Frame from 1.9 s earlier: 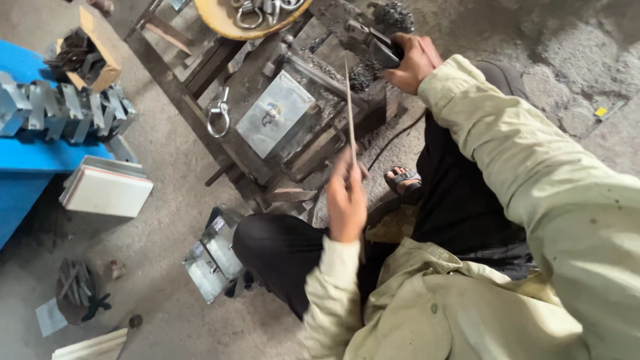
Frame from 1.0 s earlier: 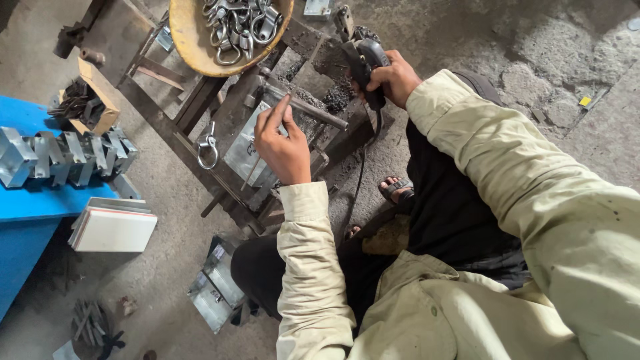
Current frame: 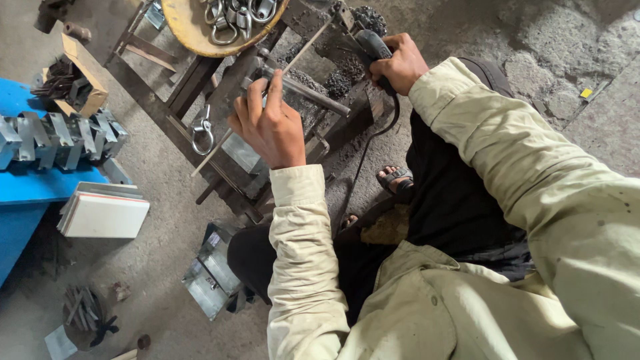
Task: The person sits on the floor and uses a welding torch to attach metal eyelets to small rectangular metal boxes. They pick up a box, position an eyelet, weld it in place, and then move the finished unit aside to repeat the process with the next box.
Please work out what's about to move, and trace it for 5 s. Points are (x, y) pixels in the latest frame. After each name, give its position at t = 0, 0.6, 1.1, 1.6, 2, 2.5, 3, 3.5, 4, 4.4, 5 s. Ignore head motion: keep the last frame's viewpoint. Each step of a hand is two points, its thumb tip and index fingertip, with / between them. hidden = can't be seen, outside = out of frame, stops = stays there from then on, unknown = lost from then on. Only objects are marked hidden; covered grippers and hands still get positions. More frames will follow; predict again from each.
black welding electrode holder: (368, 42) (364, 53) (453, 72) (429, 123) (419, 131) (456, 114) (460, 106) (473, 108) (468, 91) (475, 76) (320, 216)
thin welding rod: (263, 96) (257, 90) (317, 73) (385, 53) (383, 69) (410, 44) (407, 41) (417, 44) (409, 33) (414, 19) (278, 116)
left hand: (271, 90)/(277, 70) (253, 96)/(245, 86) (278, 178)/(264, 170) (349, 191)/(349, 184) (340, 186)/(341, 179) (338, 187)/(337, 179) (328, 178)/(318, 160) (323, 178)/(310, 160) (320, 177)/(306, 158) (316, 174)/(300, 157) (329, 187)/(323, 168)
right hand: (375, 70)/(374, 50) (364, 92)/(360, 57) (417, 102)/(456, 59) (406, 147)/(439, 99) (402, 156)/(427, 110) (427, 137)/(463, 100) (427, 135)/(472, 89) (436, 135)/(479, 90) (432, 123)/(476, 71) (434, 110)/(464, 73) (345, 246)/(332, 200)

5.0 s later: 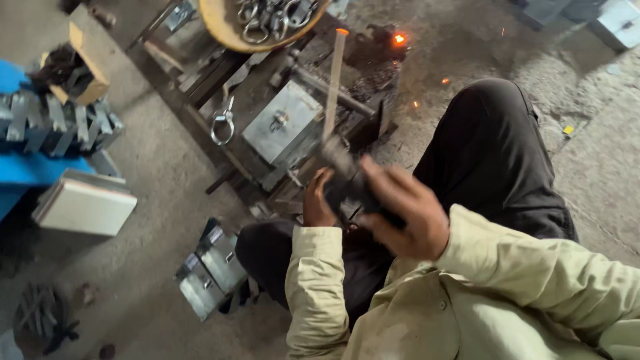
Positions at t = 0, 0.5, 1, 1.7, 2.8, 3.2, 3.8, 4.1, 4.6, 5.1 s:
black welding electrode holder: (355, 185) (299, 274) (294, 255) (295, 248) (291, 257) (294, 252) stops
thin welding rod: (335, 85) (250, 199) (256, 185) (259, 190) (252, 188) (258, 186) (259, 189) (259, 185) stops
left hand: (338, 181)/(335, 162) (330, 190)/(325, 180) (336, 197)/(331, 188) stops
right hand: (371, 218)/(373, 167) (341, 289)/(296, 279) (331, 267)/(289, 256) (332, 264)/(291, 249) (332, 268)/(287, 258) (331, 264)/(290, 253) (331, 261)/(289, 249) (328, 258)/(290, 246) (334, 266)/(291, 256) (332, 260)/(293, 250)

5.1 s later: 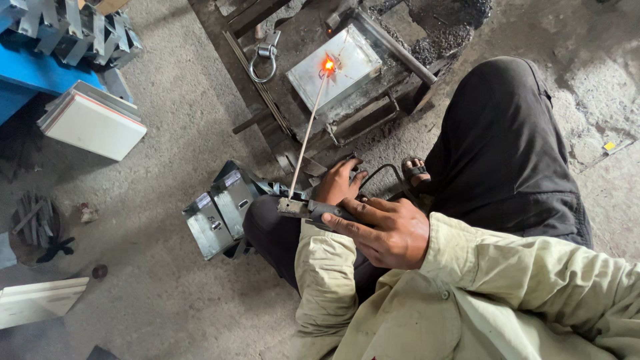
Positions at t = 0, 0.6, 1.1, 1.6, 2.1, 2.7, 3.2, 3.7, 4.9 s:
black welding electrode holder: (326, 214) (327, 213) (322, 220) (326, 219) (325, 217) (324, 217) (324, 218) (324, 215) (316, 231)
thin welding rod: (307, 137) (306, 140) (295, 149) (308, 142) (306, 144) (299, 150) (306, 140) (306, 142) (289, 143)
left hand: (367, 171)/(359, 160) (365, 172)/(356, 160) (366, 174)/(357, 162) (365, 181)/(355, 167) (364, 182)/(352, 166) (363, 184)/(354, 166) (364, 185)/(351, 168) stops
right hand: (358, 234)/(326, 213) (356, 233)/(324, 210) (355, 238)/(323, 221) (363, 242)/(326, 220) (357, 237)/(324, 218) (358, 240)/(325, 219) (356, 239)/(325, 219) (354, 237)/(324, 216) (350, 245)/(318, 232)

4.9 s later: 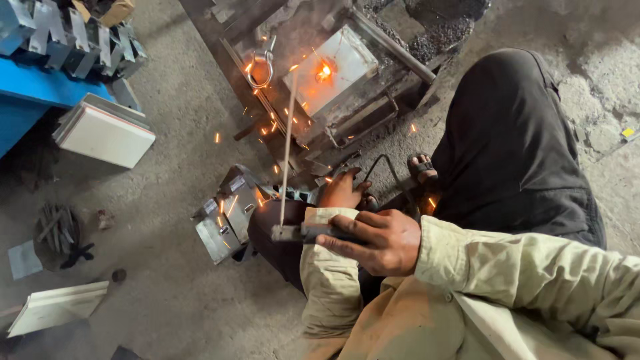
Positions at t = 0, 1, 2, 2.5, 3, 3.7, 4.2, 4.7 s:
black welding electrode holder: (320, 233) (329, 216) (604, 19) (533, 147) (544, 123) stops
thin welding rod: (288, 146) (303, 153) (488, 99) (552, 80) (514, 58) stops
rectangular metal box with eyelet fitted: (331, 71) (331, 71) (331, 71) (325, 78) (380, 80) (612, 144) (617, 172) hidden
left hand: (369, 181)/(357, 167) (367, 183)/(355, 169) (333, 148)/(325, 133) (316, 124)/(277, 79) (338, 108)/(355, 103) (555, 127)/(543, 98) (369, 115)/(366, 101) (235, 229)/(214, 228)
right hand: (355, 245)/(320, 235) (363, 238)/(326, 218) outside/(608, 6) (545, 140)/(528, 149) (548, 101)/(551, 105) (619, 144)/(622, 141) (608, 201)/(613, 190) (465, 68)/(462, 52)

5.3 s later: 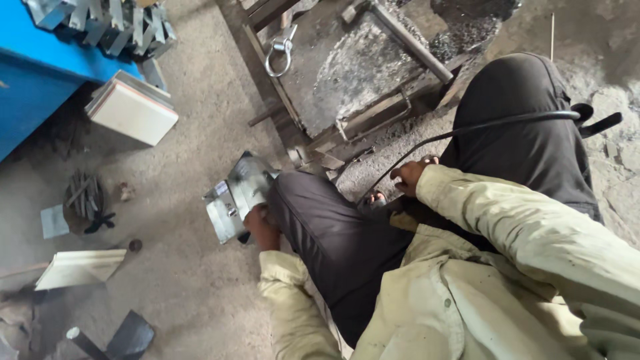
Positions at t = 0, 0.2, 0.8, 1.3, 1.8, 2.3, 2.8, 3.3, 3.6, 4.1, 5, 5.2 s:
rectangular metal box with slot: (250, 183) (233, 190) (319, 89) (395, 87) (410, 70) (410, 70) (410, 70) (410, 70) (410, 70) (382, 87) (384, 76) (371, 51)
shiny metal ring eyelet: hidden hidden hidden hidden hidden outside (350, 103) (363, 100) (378, 105) (385, 113) (383, 104) (366, 88)
small flat metal strip: hidden hidden hidden hidden hidden hidden (395, 112) (384, 89) hidden hidden hidden (385, 76)
metal-handled hammer: (402, 37) (402, 37) (402, 37) (402, 37) (402, 37) (402, 37) (402, 37) (402, 37) (402, 37) (401, 33) (417, 70) (430, 52)
left hand: (266, 207)/(264, 205) (200, 210)/(210, 207) (323, 107)/(314, 103) (434, 120)/(422, 114) outside outside (338, 92)/(338, 91) (373, 109)/(368, 116) (384, 128)/(389, 108) (401, 139)/(398, 124) (406, 123)/(398, 113) (349, 68)/(344, 77)
right hand: (399, 188)/(393, 179) (404, 189)/(399, 181) (400, 186)/(396, 177) (397, 187)/(392, 181) (397, 196)/(390, 182) (407, 180)/(406, 177) (405, 123)/(408, 97) (375, 103)/(379, 92) (388, 96)/(380, 94) (422, 77)/(431, 54) (420, 97)/(430, 56) (429, 70)/(438, 32)

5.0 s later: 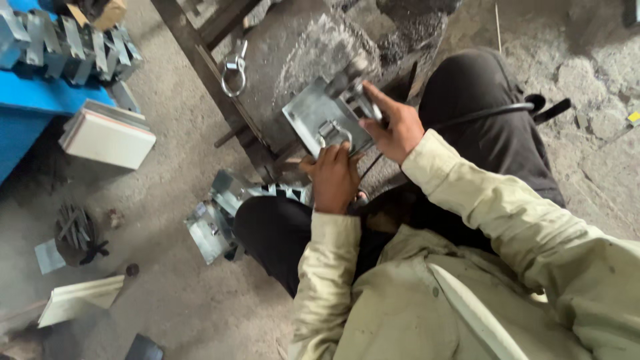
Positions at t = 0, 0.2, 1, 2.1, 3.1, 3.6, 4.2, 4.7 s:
black welding electrode holder: (542, 107) (542, 107) (542, 107) (542, 107) (627, 58) (529, 58) (506, 70) (445, 83)
thin welding rod: (498, 28) (498, 28) (498, 28) (498, 28) hidden hidden (465, 22) (366, 41)
rectangular metal box with slot: (322, 120) (302, 101) (284, 82) (287, 89) stops
shiny metal ring eyelet: (334, 136) (315, 123) (237, 72) hidden hidden hidden hidden hidden
small flat metal strip: hidden (322, 121) (309, 97) (285, 85) stops
metal-handled hammer: (362, 98) (374, 74) (315, 118) (349, 64) stops
left hand: (359, 152)/(350, 143) (291, 110)/(290, 117) (257, 64)/(263, 80) (307, 135)/(316, 146) (269, 80)/(268, 76) (269, 83)/(269, 78) stops
right hand: (367, 126)/(370, 85) (375, 94)/(377, 55) (337, 142)/(314, 109) (360, 35)/(352, 28) (592, 71)/(588, 70) (473, 83)/(564, 16) (459, 105)/(540, 40) (417, 139)/(460, 71)

